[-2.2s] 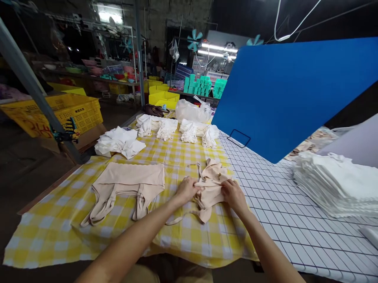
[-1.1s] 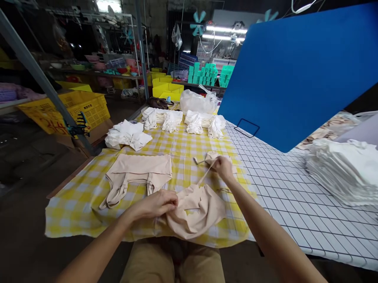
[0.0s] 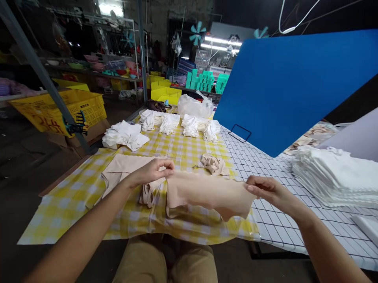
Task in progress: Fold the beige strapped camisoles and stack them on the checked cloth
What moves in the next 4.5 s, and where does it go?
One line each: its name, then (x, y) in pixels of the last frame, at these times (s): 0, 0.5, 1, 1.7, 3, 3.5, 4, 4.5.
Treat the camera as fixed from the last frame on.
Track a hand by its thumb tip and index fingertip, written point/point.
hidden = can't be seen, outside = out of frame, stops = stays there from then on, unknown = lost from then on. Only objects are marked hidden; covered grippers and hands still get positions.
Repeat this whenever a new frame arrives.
beige strapped camisole: (208, 194) (242, 181) (236, 229) (197, 194) stops
left hand: (174, 171)/(172, 175) (181, 147)/(176, 150) (177, 176)/(179, 177) (177, 175)/(182, 164) unknown

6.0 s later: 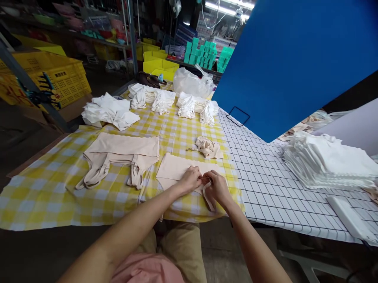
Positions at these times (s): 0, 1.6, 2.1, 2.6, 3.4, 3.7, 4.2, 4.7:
left hand: (203, 180)/(202, 182) (168, 199)/(174, 181) (167, 199)/(175, 182) (190, 193)/(186, 204) (177, 181)/(180, 178) (177, 176)/(177, 177) (180, 174)/(179, 175) (179, 173)/(178, 176)
right hand: (210, 183)/(203, 182) (161, 228)/(156, 240) (207, 216)/(203, 222) (195, 195)/(191, 200) (193, 186)/(183, 183) (189, 179)/(185, 179) (185, 175)/(180, 174) (185, 174)/(178, 172)

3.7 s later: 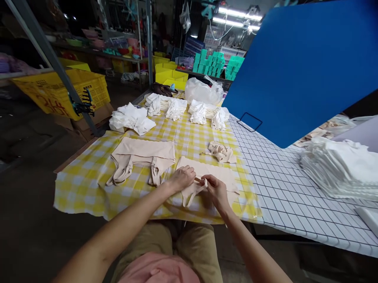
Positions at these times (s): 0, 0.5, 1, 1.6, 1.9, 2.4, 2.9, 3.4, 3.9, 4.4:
beige strapped camisole: (206, 176) (205, 177) (205, 176) (206, 178) (205, 177) (206, 176) (207, 176) (205, 177) (228, 152) (208, 188)
left hand: (193, 178)/(192, 179) (195, 176)/(195, 177) (195, 175)/(193, 178) (197, 176)/(195, 179) (199, 176)/(194, 179) (195, 176)/(194, 180) (190, 181)/(195, 180) (183, 162)/(183, 159) (192, 142)/(187, 140) unknown
right hand: (206, 181)/(201, 181) (201, 177)/(196, 176) (201, 176)/(194, 174) (202, 176)/(196, 175) (203, 177)/(197, 176) (200, 177)/(194, 176) (199, 193)/(192, 193) (229, 174)/(234, 176) (253, 157)/(251, 158) (242, 209)/(233, 207)

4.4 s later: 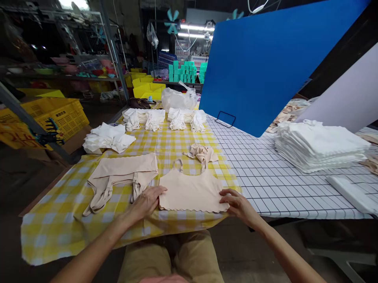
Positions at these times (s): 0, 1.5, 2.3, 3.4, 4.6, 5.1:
beige strapped camisole: (192, 192) (180, 181) (123, 170) (118, 169) stops
beige strapped camisole: (202, 153) (202, 153) (202, 153) (193, 157) (194, 168) (187, 183)
right hand: (228, 205)/(220, 206) (212, 165)/(216, 173) (151, 155)/(154, 161) (196, 167)/(191, 169) (209, 162)/(208, 160) (209, 169)/(205, 170)

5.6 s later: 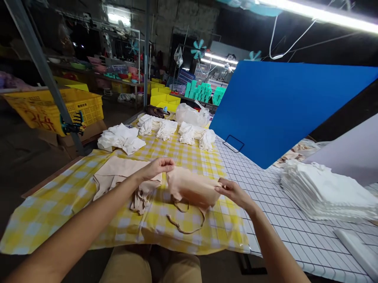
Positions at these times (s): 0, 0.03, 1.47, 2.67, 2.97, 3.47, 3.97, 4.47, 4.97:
beige strapped camisole: (193, 189) (193, 188) (235, 237) (191, 193) (196, 181) (190, 209) (198, 201) (194, 191) (190, 190)
left hand: (175, 168)/(172, 169) (175, 165)/(172, 166) (168, 182)/(172, 172) (170, 179)/(169, 177) (176, 168)/(174, 168) (156, 208)/(163, 211) (169, 182)/(170, 186) (179, 193)/(182, 182) (215, 218)/(213, 200)
right hand: (214, 188)/(219, 195) (218, 188)/(222, 195) (276, 207)/(270, 202) (212, 191)/(216, 190) (218, 183)/(221, 185) (226, 229)/(219, 227) (235, 197)/(233, 202) (213, 191)/(212, 184) (214, 254)/(212, 253)

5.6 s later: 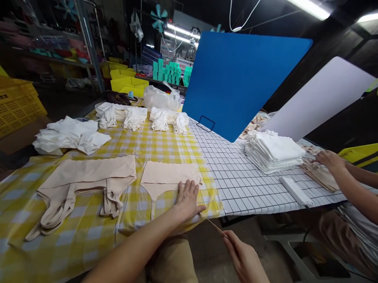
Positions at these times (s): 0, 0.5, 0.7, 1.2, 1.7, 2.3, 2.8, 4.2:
left hand: (206, 206)/(198, 185) (207, 200)/(204, 186) (216, 199)/(221, 198) (210, 199)/(210, 210) (201, 193)/(200, 204) (188, 187)/(190, 186) (184, 181)/(185, 182) (183, 179)/(182, 182)
right hand: (223, 238)/(219, 242) (231, 218)/(230, 222) (224, 205)/(225, 209) (212, 200)/(207, 196) (202, 196)/(198, 188) (199, 187)/(197, 189) (190, 180)/(189, 182) (185, 175)/(182, 178)

